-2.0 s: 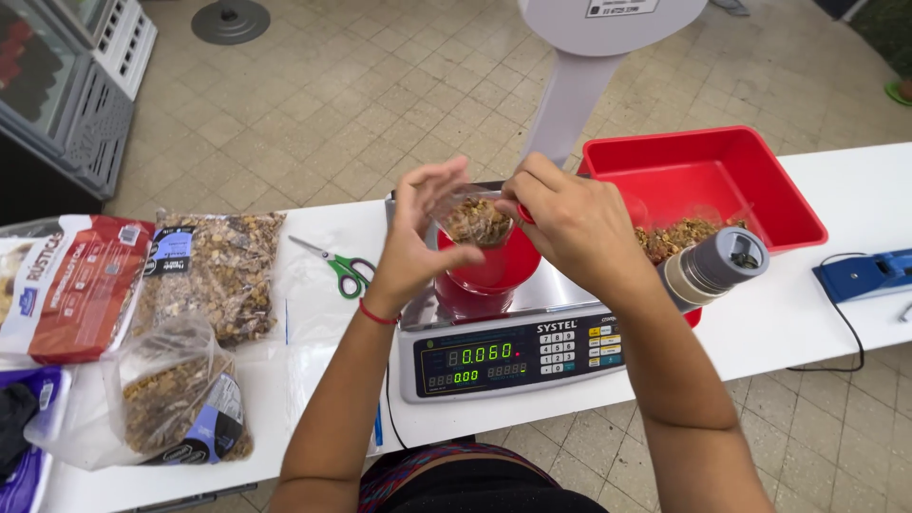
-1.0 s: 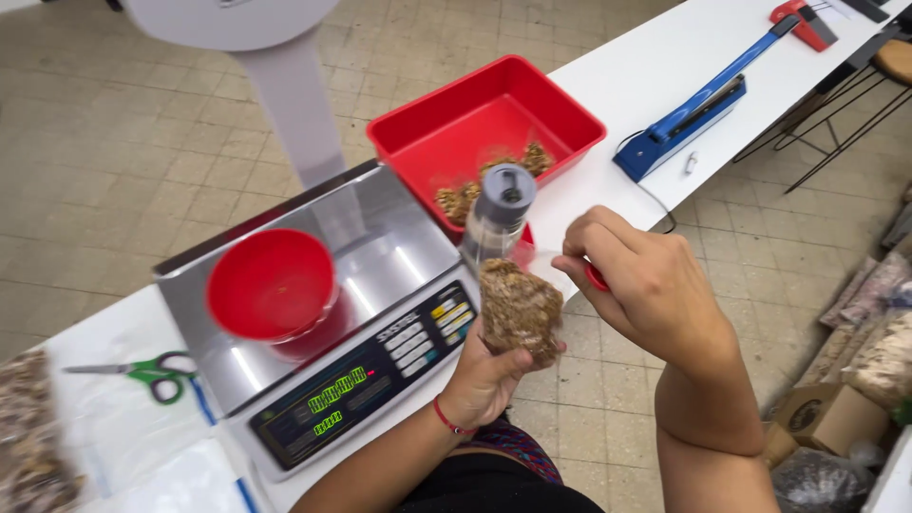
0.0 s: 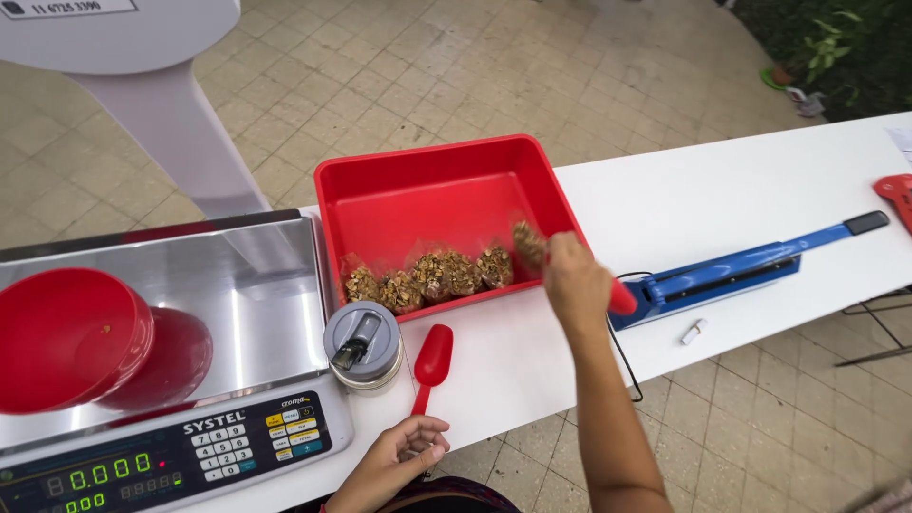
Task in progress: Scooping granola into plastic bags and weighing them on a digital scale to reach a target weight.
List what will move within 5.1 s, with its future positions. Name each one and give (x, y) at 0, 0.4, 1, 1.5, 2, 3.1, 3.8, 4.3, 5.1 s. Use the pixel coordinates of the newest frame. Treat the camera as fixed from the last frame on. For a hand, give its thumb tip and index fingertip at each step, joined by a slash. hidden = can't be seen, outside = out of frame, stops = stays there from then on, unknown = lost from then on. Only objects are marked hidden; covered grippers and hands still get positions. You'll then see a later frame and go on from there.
red plastic scoop: (618, 296) (567, 280) outside outside outside outside outside outside outside
left hand: (444, 449)/(451, 432) (454, 448)/(460, 432) outside/(314, 490) outside outside outside outside outside outside
right hand: (554, 249)/(559, 258) (552, 268)/(551, 259) outside outside outside outside outside outside outside

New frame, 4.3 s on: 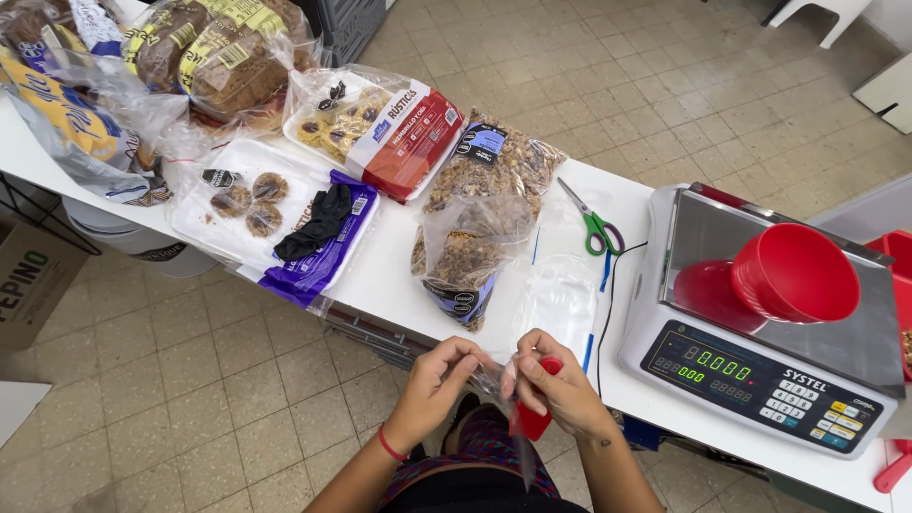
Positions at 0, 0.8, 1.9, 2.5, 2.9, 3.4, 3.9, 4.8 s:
small clear bag of granola: (502, 399) (491, 310) (441, 228) (448, 222) (437, 190) (435, 193) (444, 199) (443, 164)
red plastic scoop: (533, 406) (620, 251) (520, 232) (515, 263) (488, 269) (485, 275) (494, 266) (537, 247)
open bulk granola bag with blue label: (465, 259) (465, 259) (467, 267) (472, 277) (461, 281) (461, 281) (463, 289) (463, 289)
left hand: (477, 357)/(488, 361) (459, 294)/(464, 273) (425, 304)/(459, 220) (443, 308)/(458, 212) (422, 269)/(435, 198) (410, 240)/(421, 198) (443, 223)/(447, 196) (426, 178)/(430, 178)
right hand: (521, 357)/(525, 365) (686, 222)/(639, 232) (544, 200)/(529, 223) (535, 239)/(520, 253) (516, 251)/(499, 264) (499, 272)/(492, 279) (528, 254)/(509, 260) (605, 231)/(579, 239)

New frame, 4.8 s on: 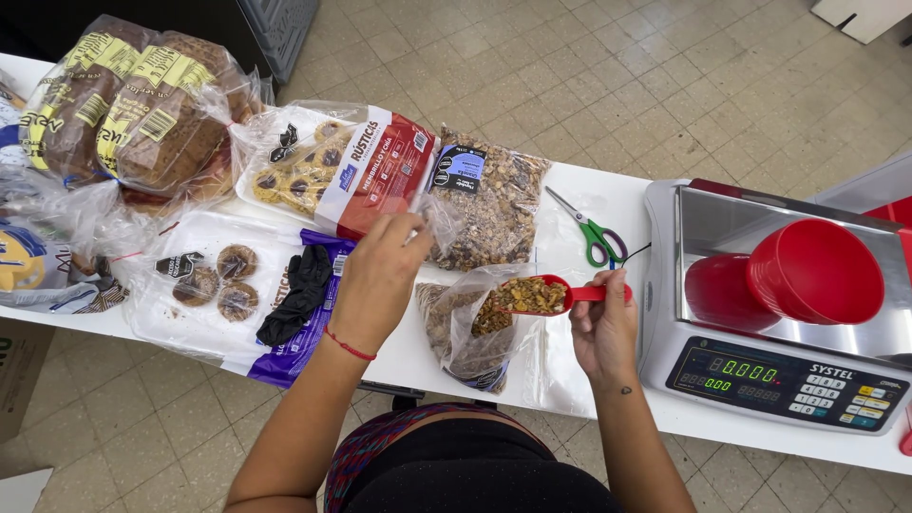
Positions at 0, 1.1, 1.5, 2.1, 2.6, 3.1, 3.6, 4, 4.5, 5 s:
small clear bag of granola: (436, 228) (458, 255) (477, 223) (803, 237) (887, 291) (826, 292) stops
red plastic scoop: (553, 295) (480, 233) (580, 253) (649, 395) (715, 417) (692, 389) (589, 289) (534, 302) (521, 295) (515, 303)
left hand: (420, 249)/(425, 247) (449, 265)/(461, 261) (453, 242)/(462, 238) (841, 215)/(818, 229) (896, 300)/(872, 300) (862, 292)/(877, 276) (511, 310)/(501, 298) (462, 299)/(482, 278) (435, 286)/(468, 269) (413, 290)/(451, 244)
right hand: (625, 270)/(597, 281) (455, 234)/(476, 228) (631, 236)/(620, 246) (727, 402)/(698, 403) (787, 419)/(751, 419) (768, 384)/(734, 386) (661, 303)/(639, 285) (547, 300)/(540, 296) (548, 285)/(537, 287) (533, 296)/(523, 295)

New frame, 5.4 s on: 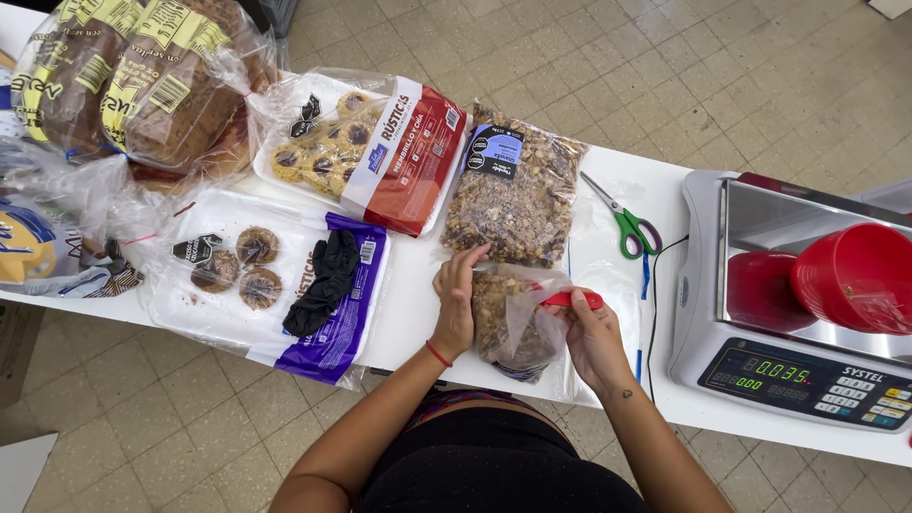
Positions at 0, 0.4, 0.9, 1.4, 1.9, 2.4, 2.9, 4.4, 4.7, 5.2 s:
small clear bag of granola: (881, 306) (881, 306) (881, 306) (881, 306) (881, 306) (881, 306) (881, 306) (853, 291) (853, 304) (877, 309)
red plastic scoop: (556, 299) (546, 303) (572, 294) (576, 304) (589, 306) (704, 359) outside outside outside outside
open bulk granola bag with blue label: (514, 322) (515, 322) (521, 327) (534, 321) stops
left hand: (453, 294)/(490, 246) (461, 288)/(492, 278) (464, 292)/(494, 279) (516, 392)/(544, 294) (546, 378)/(569, 378) (644, 401)/(643, 369) outside (893, 293)/outside (903, 301)/outside outside
right hand: (575, 294)/(562, 292) (576, 295)/(560, 291) (635, 292)/(608, 287) (642, 302)/(626, 300) (663, 304)/(643, 305) (796, 368)/(771, 362) outside outside outside outside

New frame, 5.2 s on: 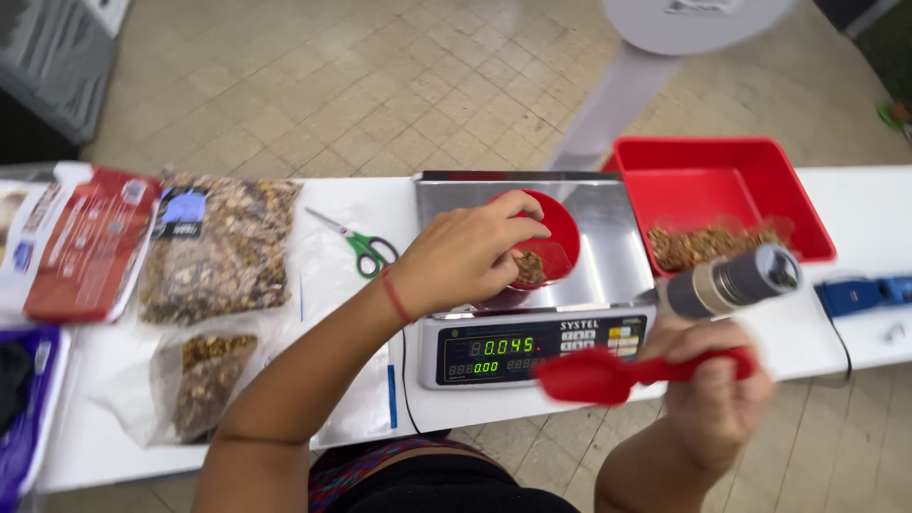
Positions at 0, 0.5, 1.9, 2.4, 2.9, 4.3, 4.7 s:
red plastic scoop: (613, 375) (309, 345) (275, 354) (278, 351) (289, 333) (653, 297) (624, 283)
open bulk granola bag with blue label: (202, 382) (202, 382) (187, 398) (205, 399) (221, 398) (227, 385) (227, 385)
left hand: (505, 256)/(544, 240) (45, 417)/(50, 359) (151, 442)/(155, 340) (133, 390)/(172, 337) (141, 385)/(180, 339) (537, 270)/(549, 264) (538, 277)/(538, 271)
right hand: (716, 363)/(676, 353) (373, 348)/(354, 334) (291, 336)/(280, 338) (308, 334)/(295, 337) (339, 309)/(327, 311) (767, 334)/(735, 315) (730, 319)/(703, 304)

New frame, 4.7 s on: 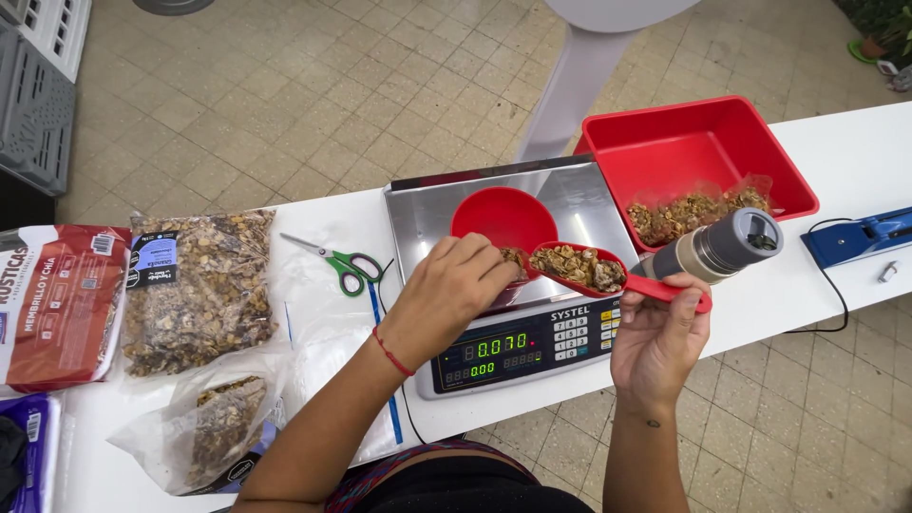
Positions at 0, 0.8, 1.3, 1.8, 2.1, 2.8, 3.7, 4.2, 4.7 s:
small clear bag of granola: (510, 264) (509, 256) (516, 257) (512, 266) (508, 266) (508, 266) (513, 248) (699, 240) outside
red plastic scoop: (596, 272) (584, 256) (548, 225) (636, 317) (649, 406) (641, 383) (725, 295) (805, 213) outside
left hand: (507, 279)/(506, 273) (493, 266)/(499, 268) (497, 277)/(506, 274) (502, 271)/(505, 270) (408, 354)/(392, 334) (415, 397)/(398, 386) (508, 220)/(487, 226) (702, 281)/(652, 174) (875, 274)/(876, 264)
right hand: (702, 297)/(675, 283) (691, 275)/(668, 262) (518, 233)/(542, 221) (759, 330)/(729, 307) (756, 365)/(708, 374) (730, 323)/(689, 341) (548, 226)/(553, 225) (770, 174)/(811, 195) outside

